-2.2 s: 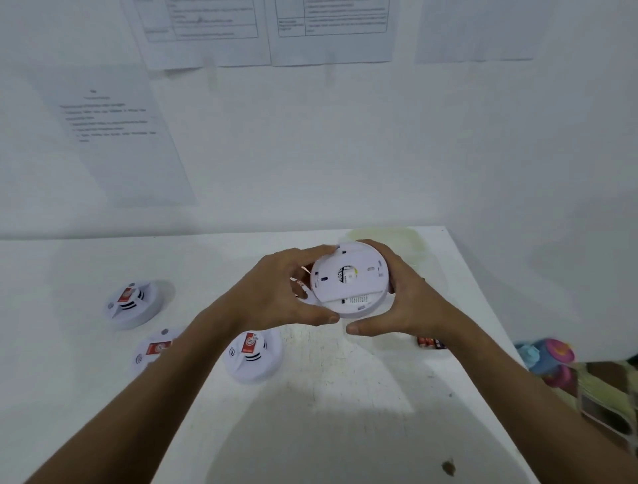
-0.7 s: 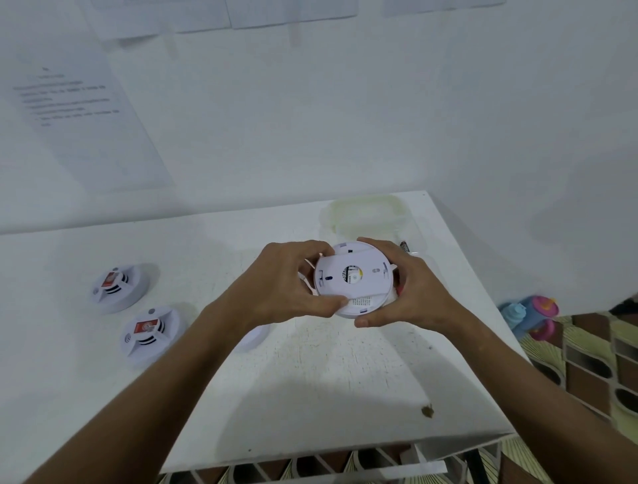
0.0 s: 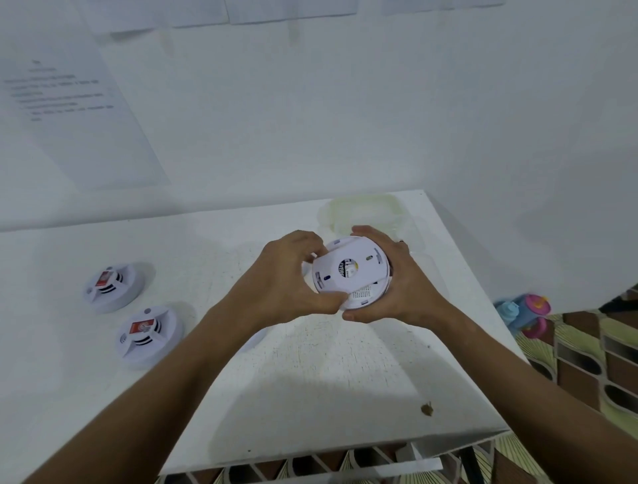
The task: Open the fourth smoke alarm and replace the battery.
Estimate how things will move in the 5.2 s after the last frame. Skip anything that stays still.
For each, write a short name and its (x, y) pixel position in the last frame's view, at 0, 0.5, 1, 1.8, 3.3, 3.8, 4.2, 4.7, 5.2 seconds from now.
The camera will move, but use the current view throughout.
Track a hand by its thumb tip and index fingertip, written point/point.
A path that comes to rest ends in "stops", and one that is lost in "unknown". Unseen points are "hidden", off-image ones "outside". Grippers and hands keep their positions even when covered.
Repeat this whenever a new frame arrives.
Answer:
white round smoke alarm: (351, 272) (404, 278) (398, 296) (400, 291) (462, 252) (458, 256) (449, 257) (444, 270) (449, 263)
white mounting plate: (349, 268) (311, 302) (327, 336) (337, 338) stops
blue and yellow battery: hidden (381, 277) (377, 298) (379, 295) (385, 232) (386, 245) stops
black and silver battery: hidden (391, 277) (388, 297) (396, 293) (462, 244) (459, 248) (451, 251) (449, 267) (453, 254)
left hand: (349, 298)/(330, 262) (312, 331)/(291, 308) (327, 358)/(310, 342) (387, 313)/(383, 278) (375, 222)/(375, 236) (373, 235)/(370, 230) (434, 272)/(439, 240) (430, 296)/(432, 252) (438, 248)/(426, 242)
right hand: (344, 314)/(349, 235) (400, 324)/(398, 248) (399, 342)/(392, 262) (398, 337)/(392, 259) (451, 288)/(460, 228) (449, 293)/(456, 232) (440, 294)/(445, 228) (437, 308)/(437, 236) (438, 298)/(438, 233)

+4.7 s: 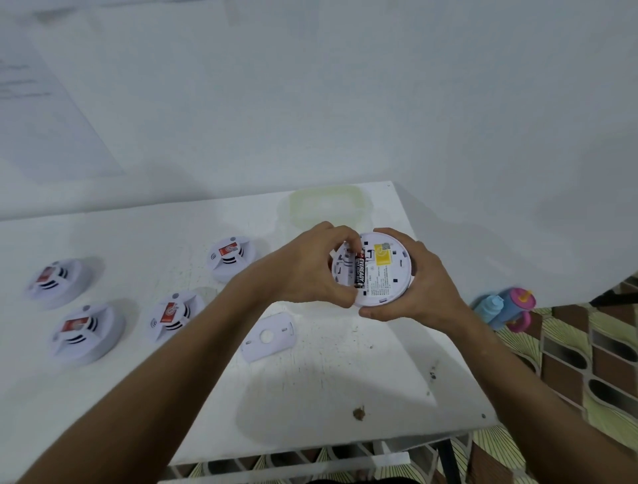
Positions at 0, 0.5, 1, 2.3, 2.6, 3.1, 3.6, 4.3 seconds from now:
white round smoke alarm: (373, 269) (380, 262) (401, 257) (404, 252) (415, 267) (420, 289) (404, 288) (404, 289)
black and silver battery: (359, 268) (363, 255) (334, 228) (336, 241) stops
red battery: (348, 292) (348, 292) (348, 292) (348, 292) (348, 292) (353, 290) (380, 277) (379, 285)
left hand: (357, 297)/(362, 250) (369, 246)/(356, 240) (337, 218)/(330, 214) (346, 229)/(347, 224) (352, 270)/(343, 267) (353, 286)/(351, 273) (383, 282)/(378, 280) (389, 305)/(371, 250)
right hand: (361, 311)/(370, 233) (365, 300)/(372, 229) (389, 294)/(400, 230) (393, 290)/(404, 224) (402, 307)/(414, 238) (407, 330)/(419, 255) (389, 332)/(402, 251) (393, 334)/(398, 258)

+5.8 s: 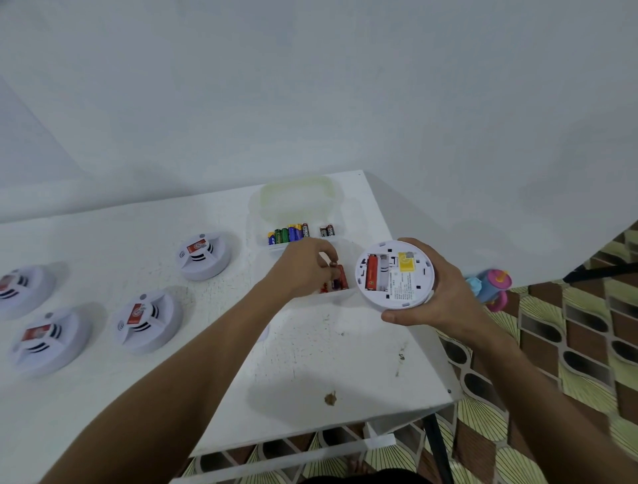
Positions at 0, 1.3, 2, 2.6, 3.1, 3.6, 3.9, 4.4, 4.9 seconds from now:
white round smoke alarm: (395, 275) (322, 278) (309, 291) (309, 292) (309, 290) (311, 290) (309, 293) stops
white mounting plate: (264, 333) (264, 333) (238, 332) (214, 300) (306, 288) stops
red battery: (372, 272) (295, 285) (282, 299) (279, 300) hidden hidden hidden hidden hidden
dark blue and red battery: (336, 279) (308, 281) (296, 293) (295, 294) hidden hidden hidden hidden hidden
left hand: (339, 271)/(336, 262) (309, 318)/(312, 259) (246, 354)/(231, 319) (231, 323)/(208, 295) (311, 311)/(304, 259) (303, 313)/(300, 260) (300, 319)/(302, 264) (306, 317)/(295, 267) (301, 327)/(300, 272)
right hand: (383, 317)/(391, 247) (320, 323)/(312, 246) (311, 340)/(301, 259) (310, 341)/(301, 259) (310, 344)/(301, 256) (310, 338)/(302, 257) (311, 342)/(297, 260) (310, 345)/(303, 254) (312, 343)/(297, 259)

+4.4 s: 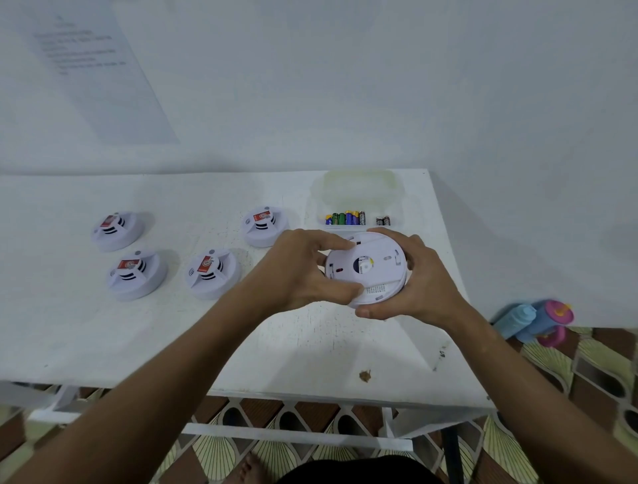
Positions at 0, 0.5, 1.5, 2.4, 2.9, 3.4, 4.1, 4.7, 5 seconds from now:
white round smoke alarm: (367, 267) (368, 271) (338, 259) (71, 218) (29, 209) (43, 195) (50, 192) (67, 185) (75, 181)
left hand: (361, 288)/(355, 243) (354, 296)/(360, 248) (338, 313)/(336, 227) (154, 270)/(172, 205) (110, 259)/(145, 202) (130, 245)/(145, 181) (134, 242)/(144, 191) (138, 232)/(154, 187) (141, 228)/(154, 184)
right hand: (361, 314)/(365, 232) (363, 312)/(359, 235) (347, 311)/(349, 229) (170, 278)/(183, 205) (136, 270)/(157, 202) (131, 248)/(159, 187) (140, 245)/(152, 185) (151, 239)/(165, 182) (155, 236)/(169, 180)

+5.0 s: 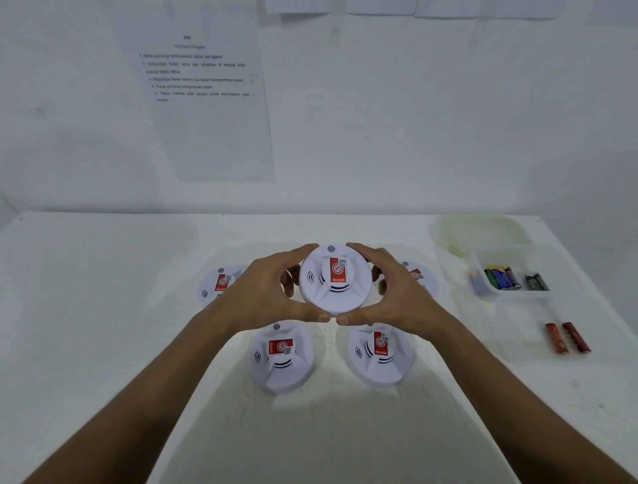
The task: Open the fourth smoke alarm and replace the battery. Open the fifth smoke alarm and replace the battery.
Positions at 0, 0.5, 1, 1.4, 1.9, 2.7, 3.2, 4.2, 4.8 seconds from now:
white round smoke alarm: (336, 278) (333, 275) (327, 275) (324, 282) (323, 284) (308, 283) stops
white round smoke alarm: (418, 280) (418, 280) (418, 280) (418, 280) (418, 280) (411, 285) (451, 267) (518, 294) (519, 306)
white mounting plate: hidden hidden hidden hidden hidden hidden hidden (555, 293) (555, 307)
left hand: (329, 312)/(329, 251) (327, 304)/(328, 246) (322, 306)/(323, 259) (317, 311)/(319, 273) (315, 312)/(312, 276) (404, 317)/(396, 287) (452, 302)/(452, 242) (532, 337)/(511, 259) (542, 332)/(520, 276)
right hand: (337, 320)/(344, 246) (336, 312)/(343, 243) (327, 309)/(333, 252) (327, 313)/(331, 263) (316, 318)/(327, 266) (425, 321)/(427, 280) (461, 308)/(459, 225) (530, 350)/(528, 252) (524, 356)/(521, 267)

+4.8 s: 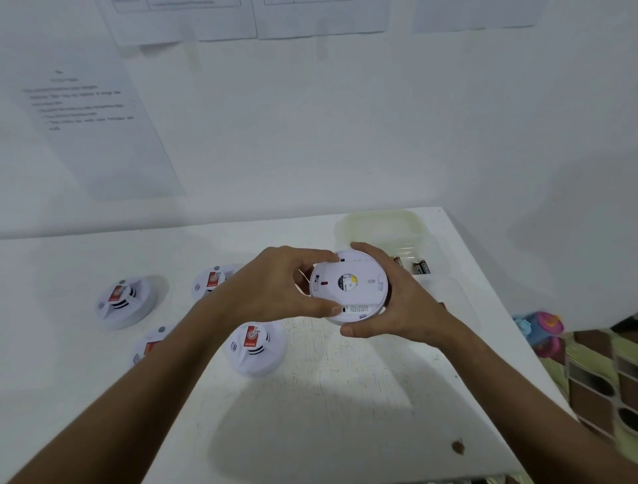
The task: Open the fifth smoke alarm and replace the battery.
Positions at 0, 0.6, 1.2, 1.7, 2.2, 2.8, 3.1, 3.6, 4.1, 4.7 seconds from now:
white round smoke alarm: (349, 286) (365, 304) (426, 328) (448, 322) (430, 328) (437, 316) (439, 310) (433, 306) (439, 301) (450, 287)
white mounting plate: (348, 283) (362, 301) (423, 324) (348, 336) (343, 368) stops
red battery: hidden hidden hidden (426, 326) (408, 332) (413, 319) (421, 313) (412, 307) (421, 304) (433, 291)
left hand: (340, 306)/(341, 260) (367, 332)/(349, 289) (428, 359)/(407, 311) (361, 371)/(332, 334) (347, 391)/(328, 357) (425, 333)/(418, 296) (432, 334)/(423, 293) (421, 323)/(415, 277) (433, 321)/(428, 269) (440, 295)/(442, 274)
right hand: (345, 330)/(347, 252) (359, 344)/(359, 271) (433, 374)/(413, 295) (456, 376)/(437, 294) (445, 381)/(417, 299) (442, 367)/(425, 283) (444, 360)/(430, 278) (439, 351)/(421, 272) (447, 344)/(427, 269) (454, 329)/(442, 263)

